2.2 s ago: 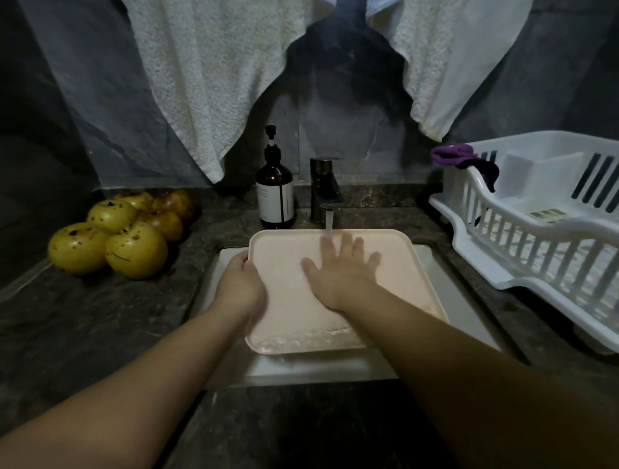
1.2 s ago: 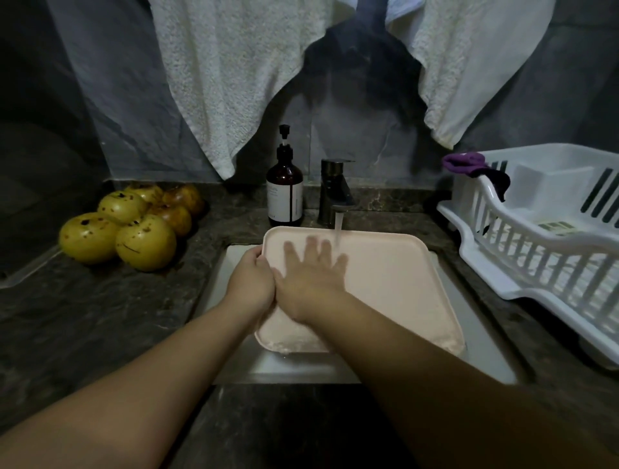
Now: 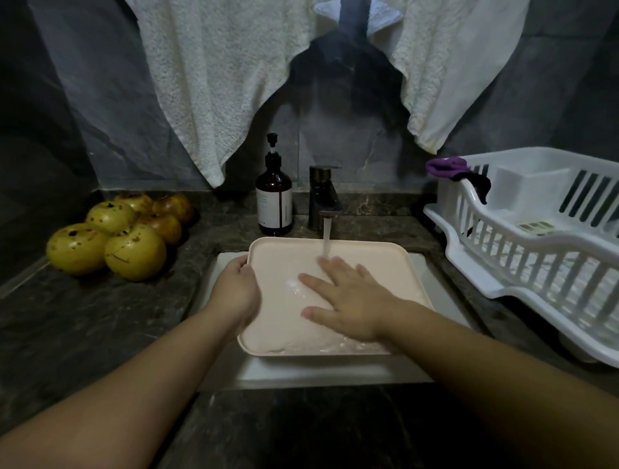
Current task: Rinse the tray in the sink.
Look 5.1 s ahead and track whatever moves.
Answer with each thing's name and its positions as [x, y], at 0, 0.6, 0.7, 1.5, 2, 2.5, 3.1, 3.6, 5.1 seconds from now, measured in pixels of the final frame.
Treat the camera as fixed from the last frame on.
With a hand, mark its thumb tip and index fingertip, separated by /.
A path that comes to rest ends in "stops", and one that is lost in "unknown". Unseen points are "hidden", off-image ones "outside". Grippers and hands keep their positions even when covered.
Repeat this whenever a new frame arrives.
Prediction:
left hand: [245, 264]/[258, 256] [240, 272]/[246, 262] [239, 284]/[249, 272] [227, 272]/[253, 276] [241, 277]/[248, 285] [263, 261]/[269, 272] [266, 258]/[276, 268] [259, 253]/[272, 267] [253, 252]/[265, 261]
right hand: [305, 309]/[300, 269] [404, 286]/[394, 271] [407, 290]/[395, 277] [420, 299]/[405, 291] [403, 286]/[412, 306] [409, 280]/[416, 300] [296, 257]/[321, 238] [283, 273]/[286, 244] [256, 280]/[265, 248]

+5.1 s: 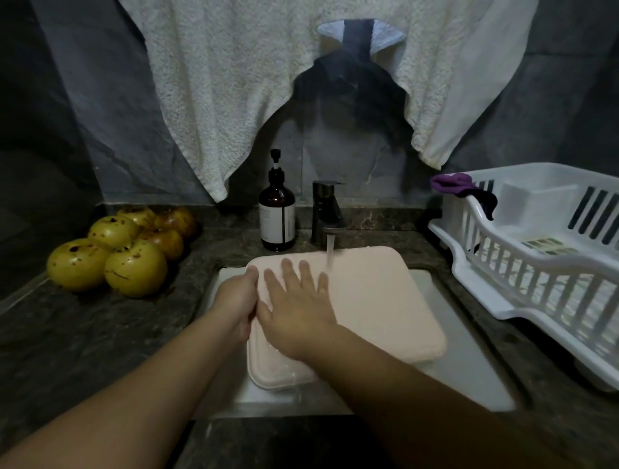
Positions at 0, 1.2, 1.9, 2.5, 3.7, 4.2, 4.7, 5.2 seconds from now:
pink rectangular plastic tray: [339, 311] [338, 314] [318, 307] [323, 278] [297, 253] [302, 225] [300, 221] [297, 220]
left hand: [255, 268]/[267, 277] [254, 265]/[263, 273] [242, 240]/[256, 250] [231, 224]/[239, 233] [200, 218]/[212, 205] [219, 197]/[236, 209] [229, 194]/[245, 207] [226, 195]/[242, 207]
right hand: [257, 298]/[267, 264] [328, 206]/[325, 189] [408, 278]/[402, 278] [414, 235]/[410, 234] [372, 195]/[374, 200] [305, 150]/[281, 135] [301, 162]/[276, 150] [302, 165]/[276, 154]

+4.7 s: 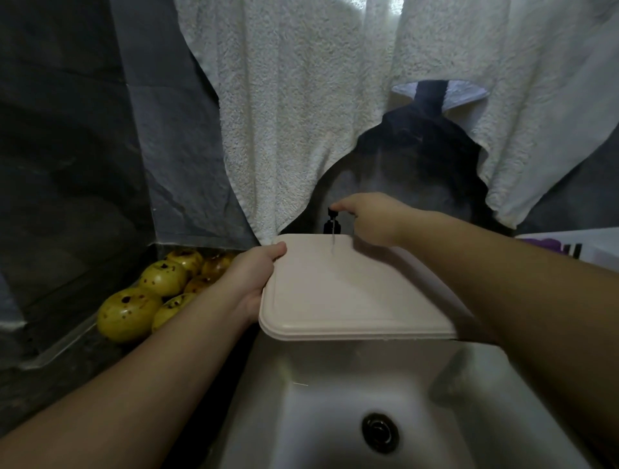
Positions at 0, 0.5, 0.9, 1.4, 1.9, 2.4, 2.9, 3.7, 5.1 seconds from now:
pink rectangular plastic tray: [360, 284] [358, 284] [356, 293] [381, 372] [407, 427] [430, 436] [423, 410] [420, 408] [417, 400]
left hand: [286, 251]/[300, 265] [282, 251]/[298, 266] [276, 257]/[292, 272] [245, 326]/[273, 340] [277, 356]/[288, 371] [307, 353]/[319, 373] [309, 339]/[316, 350] [309, 331]/[323, 344] [274, 303]/[306, 319]
right hand: [363, 219]/[334, 203] [364, 222]/[334, 207] [349, 227]/[342, 224] [259, 381]/[273, 310] [355, 368]/[379, 321] [352, 370]/[372, 325] [313, 413]/[329, 342] [335, 426]/[347, 350] [315, 382]/[314, 311]

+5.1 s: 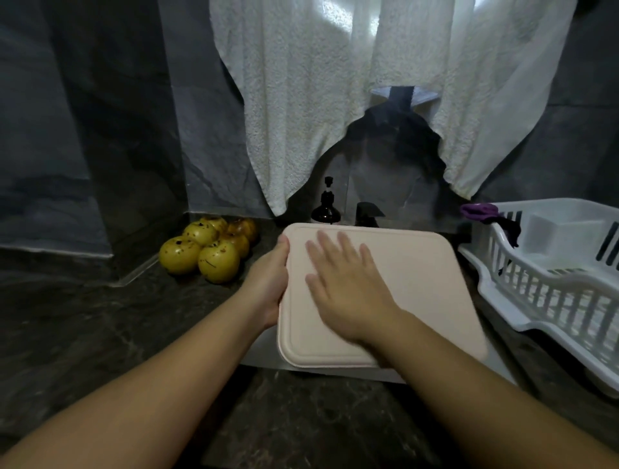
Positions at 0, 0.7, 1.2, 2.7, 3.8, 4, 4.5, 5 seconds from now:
pink rectangular plastic tray: [375, 295] [374, 291] [360, 280] [369, 297] [346, 274] [354, 274] [349, 277] [344, 279]
left hand: [285, 235]/[305, 248] [295, 231]/[311, 244] [274, 235]/[293, 249] [287, 242]/[300, 254] [263, 220]/[278, 231] [283, 231]/[291, 233] [271, 268]/[279, 244] [258, 281]/[265, 248]
right hand: [309, 273]/[311, 238] [315, 258]/[322, 228] [333, 289]/[330, 254] [333, 258]/[361, 225] [426, 214]/[408, 233] [448, 216]/[420, 225] [433, 274]/[419, 299] [427, 299]/[411, 303]

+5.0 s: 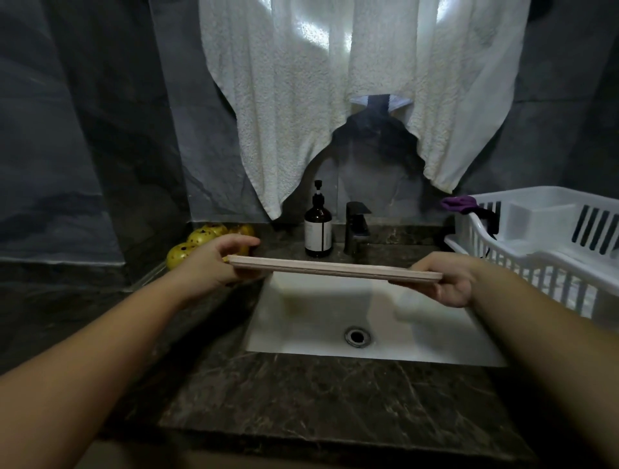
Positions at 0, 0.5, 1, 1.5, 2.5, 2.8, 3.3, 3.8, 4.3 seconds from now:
pink rectangular plastic tray: [332, 270] [316, 269] [282, 271] [311, 231] [324, 229] [326, 230] [339, 237] [343, 271] [348, 283]
left hand: [256, 276]/[260, 246] [231, 244]/[245, 263] [204, 247]/[216, 264] [237, 223]/[245, 229] [267, 215]/[278, 223] [267, 215]/[279, 223] [264, 225]/[276, 233] [260, 256]/[271, 262] [259, 256]/[271, 269]
right hand: [407, 283]/[395, 288] [392, 273]/[378, 267] [359, 273]/[344, 260] [370, 191]/[376, 184] [335, 186]/[318, 179] [333, 189]/[319, 182] [286, 228]/[304, 221] [307, 262]/[318, 241] [300, 283]/[303, 251]

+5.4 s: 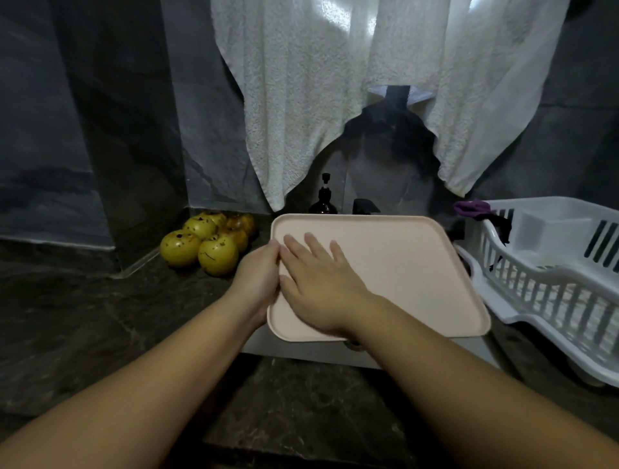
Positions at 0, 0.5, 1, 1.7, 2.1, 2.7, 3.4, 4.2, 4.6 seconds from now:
pink rectangular plastic tray: [370, 276] [370, 280] [355, 283] [374, 277] [370, 271] [354, 269] [376, 283] [366, 272] [370, 259]
left hand: [277, 243]/[295, 248] [278, 246]/[297, 252] [270, 242]/[286, 256] [283, 248]/[300, 256] [281, 245]/[299, 250] [262, 233]/[281, 245] [342, 219]/[339, 203] [365, 211]/[357, 220] [350, 187]/[351, 194]
right hand: [283, 273]/[280, 240] [287, 255]/[294, 228] [356, 259]/[371, 233] [308, 256]/[322, 228] [283, 274]/[286, 242] [370, 239]/[371, 209] [352, 209]/[372, 212] [378, 203]/[390, 208] [388, 190]/[387, 194]

